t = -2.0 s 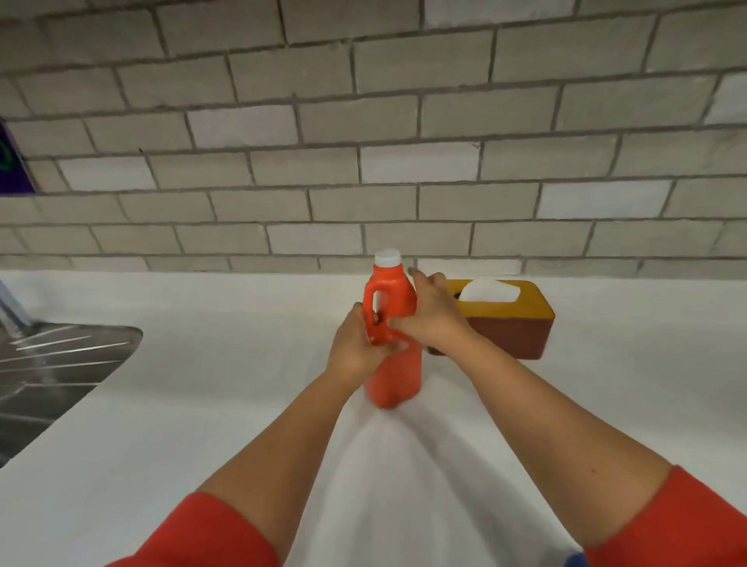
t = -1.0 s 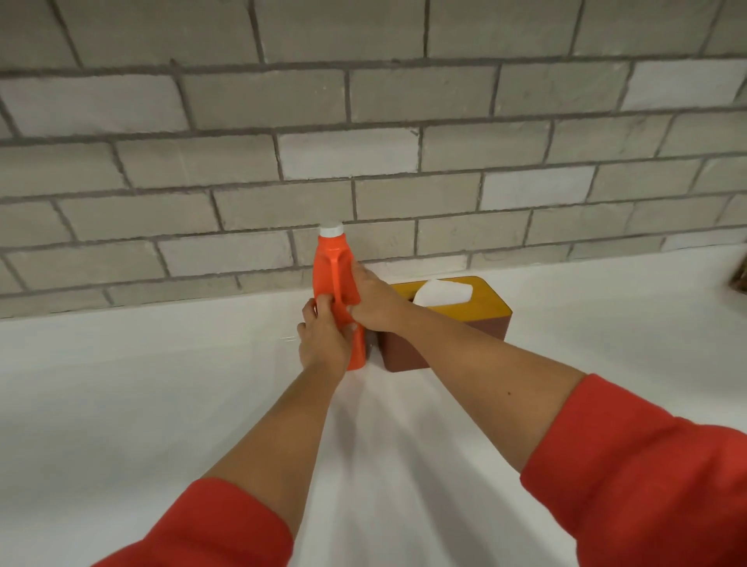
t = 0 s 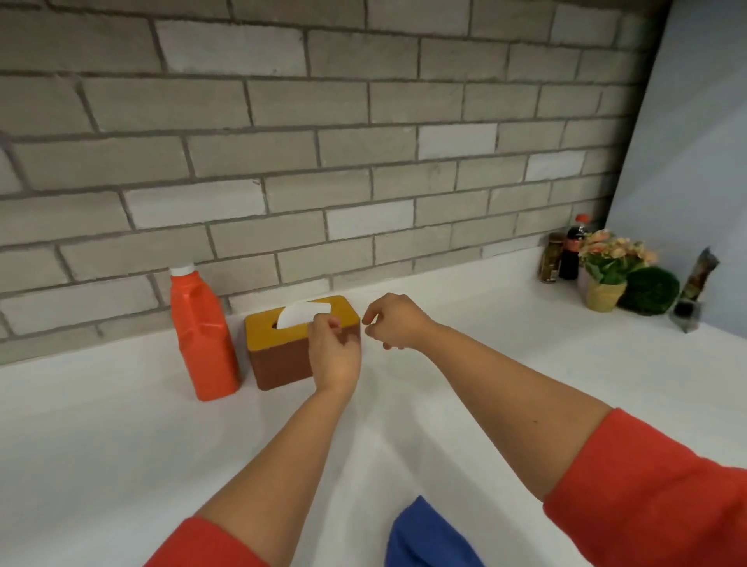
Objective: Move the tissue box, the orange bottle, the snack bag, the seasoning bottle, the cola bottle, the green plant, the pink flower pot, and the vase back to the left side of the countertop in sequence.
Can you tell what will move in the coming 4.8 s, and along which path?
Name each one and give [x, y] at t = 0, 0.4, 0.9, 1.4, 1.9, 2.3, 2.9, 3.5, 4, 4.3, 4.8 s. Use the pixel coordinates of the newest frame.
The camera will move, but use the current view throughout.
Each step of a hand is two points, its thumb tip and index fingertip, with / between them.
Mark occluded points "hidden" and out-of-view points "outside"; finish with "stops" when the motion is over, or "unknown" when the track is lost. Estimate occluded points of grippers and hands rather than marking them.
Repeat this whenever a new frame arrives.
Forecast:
dark Great Taste snack bag: [694, 290] [694, 290] [694, 290] [694, 290] [694, 290] [701, 296] [678, 276] [487, 296] [393, 300] [377, 302] [373, 302]
left hand: [345, 336]/[339, 324] [527, 344]/[525, 327] [656, 343]/[652, 328] [675, 325]/[671, 314] [711, 314]/[691, 297] [716, 317]/[693, 300] [716, 263]/[701, 263] [507, 284]/[506, 292] [415, 311]/[409, 319] [403, 316]/[398, 319] [397, 321]/[387, 321]
right hand: [372, 326]/[363, 326] [551, 341]/[536, 337] [688, 343]/[668, 335] [717, 309]/[720, 280] [718, 266]/outside [728, 269]/[737, 247] [704, 212]/[710, 170] [511, 246]/[495, 242] [413, 281]/[403, 278] [398, 285]/[388, 285] [396, 286]/[384, 266]

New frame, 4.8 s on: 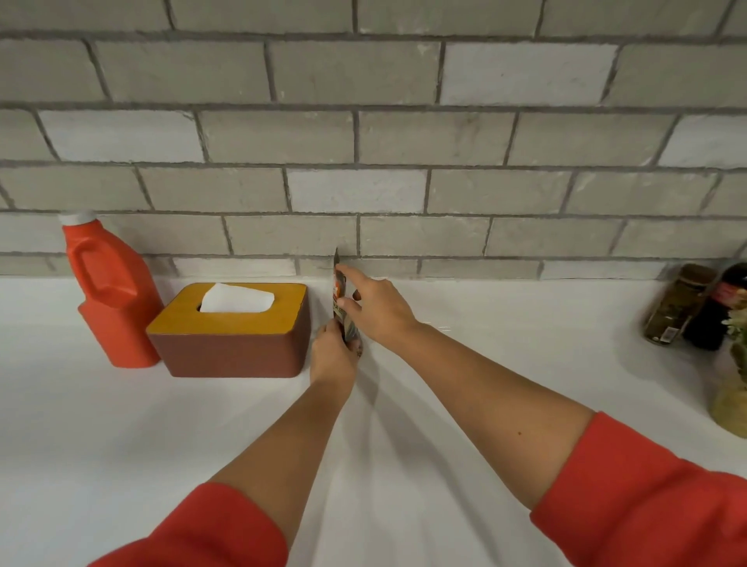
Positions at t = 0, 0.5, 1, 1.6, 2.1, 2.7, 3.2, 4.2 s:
dark Great Taste snack bag: [342, 302] [344, 311] [344, 319] stops
small brown seasoning bottle: [677, 304] [677, 304] [677, 304] [677, 304] [677, 304] [677, 304] [680, 284] [614, 291]
cola bottle with red cap: [721, 304] [721, 304] [721, 304] [721, 304] [721, 304] [743, 286] [741, 285] [707, 260]
left hand: [352, 339]/[343, 334] [354, 361]/[346, 358] [475, 372]/[474, 366] [719, 369]/[718, 365] [719, 289]/[714, 289] [690, 286]/[678, 268] [690, 282]/[707, 253] [652, 277]/[644, 253]
right hand: [340, 296]/[338, 261] [394, 300]/[393, 278] [542, 337]/[528, 331] outside outside outside outside [723, 216]/[718, 201]

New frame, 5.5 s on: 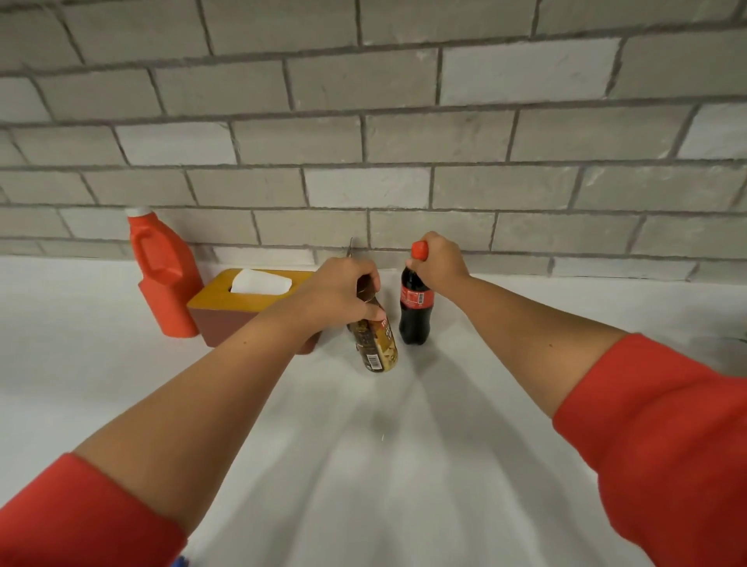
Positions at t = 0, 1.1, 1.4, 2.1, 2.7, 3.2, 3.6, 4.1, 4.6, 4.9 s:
small brown seasoning bottle: [372, 331] [350, 341] [352, 347] [278, 431] [11, 455] [16, 385] [62, 341] [108, 295] [129, 285] [138, 285]
cola bottle with red cap: [417, 295] [400, 286] stops
left hand: [385, 313]/[380, 291] [359, 325]/[353, 303] [360, 329]/[354, 306] [281, 422]/[266, 372] outside/[17, 425] [5, 380]/[25, 357] [62, 333]/[73, 324] [116, 292]/[123, 285] [137, 282]/[142, 276] [137, 280]/[142, 272]
right hand: [410, 258]/[420, 248] [389, 252]/[414, 222] [396, 277]/[382, 258] [238, 483]/[258, 413] outside outside/[18, 372] [42, 354]/[77, 327] [86, 313]/[114, 287] [110, 304]/[137, 280] [104, 326]/[124, 305]

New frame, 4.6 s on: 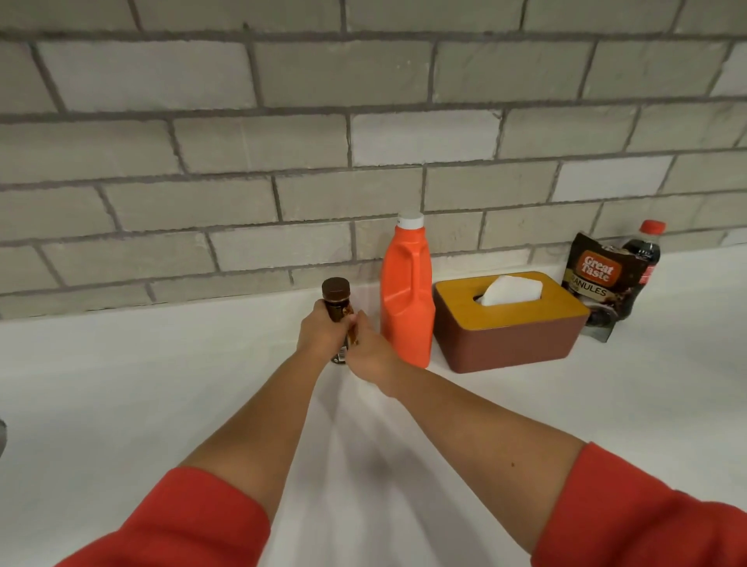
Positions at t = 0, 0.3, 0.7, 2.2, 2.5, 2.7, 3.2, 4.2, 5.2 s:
left hand: [355, 314]/[337, 306] [353, 311]/[331, 302] [339, 316]/[333, 313] outside outside outside outside outside outside
right hand: [347, 347]/[350, 312] [355, 377]/[345, 346] [393, 412]/[386, 396] outside outside outside outside outside outside

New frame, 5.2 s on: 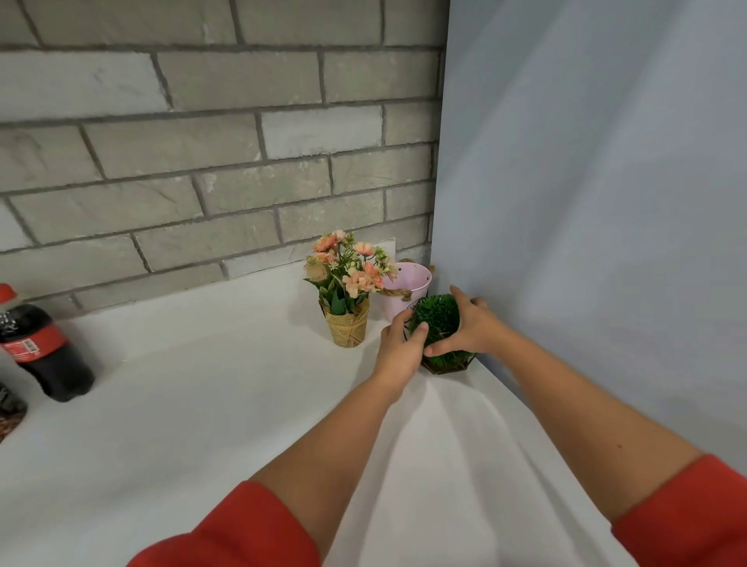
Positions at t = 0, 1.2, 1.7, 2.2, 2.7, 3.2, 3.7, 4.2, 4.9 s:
green plant in geometric wire frame: [441, 331] [215, 385] [143, 361] stops
pink bucket flower pot: [405, 289] [405, 289] [405, 289] [405, 289] [405, 289] [405, 289] [405, 289] [416, 309] [244, 460]
left hand: [424, 320]/[413, 307] [162, 368]/[159, 361] [92, 372]/[89, 366] [95, 370]/[95, 359] [89, 368]/[68, 349] [257, 346]/[255, 318] [373, 347]/[373, 324] [374, 346]/[373, 323] [200, 456]/[203, 417]
right hand: [424, 352]/[453, 284] [163, 419]/[214, 342] [103, 396]/[139, 314] [106, 387]/[138, 313] [133, 380]/[147, 307] [295, 373]/[306, 352] [423, 305]/[421, 277] [414, 305]/[416, 293] [200, 441]/[202, 441]

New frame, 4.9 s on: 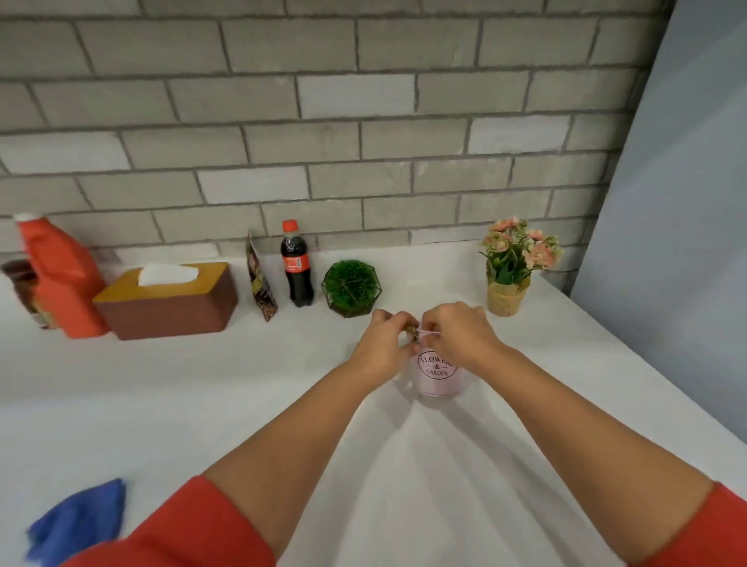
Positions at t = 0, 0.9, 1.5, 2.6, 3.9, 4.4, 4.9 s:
pink bucket flower pot: [439, 360] [38, 423] outside outside outside outside outside
left hand: [420, 344]/[418, 322] outside outside outside outside outside [119, 389]/[137, 398]
right hand: [422, 334]/[420, 336] outside outside outside outside outside [143, 428]/[166, 409]

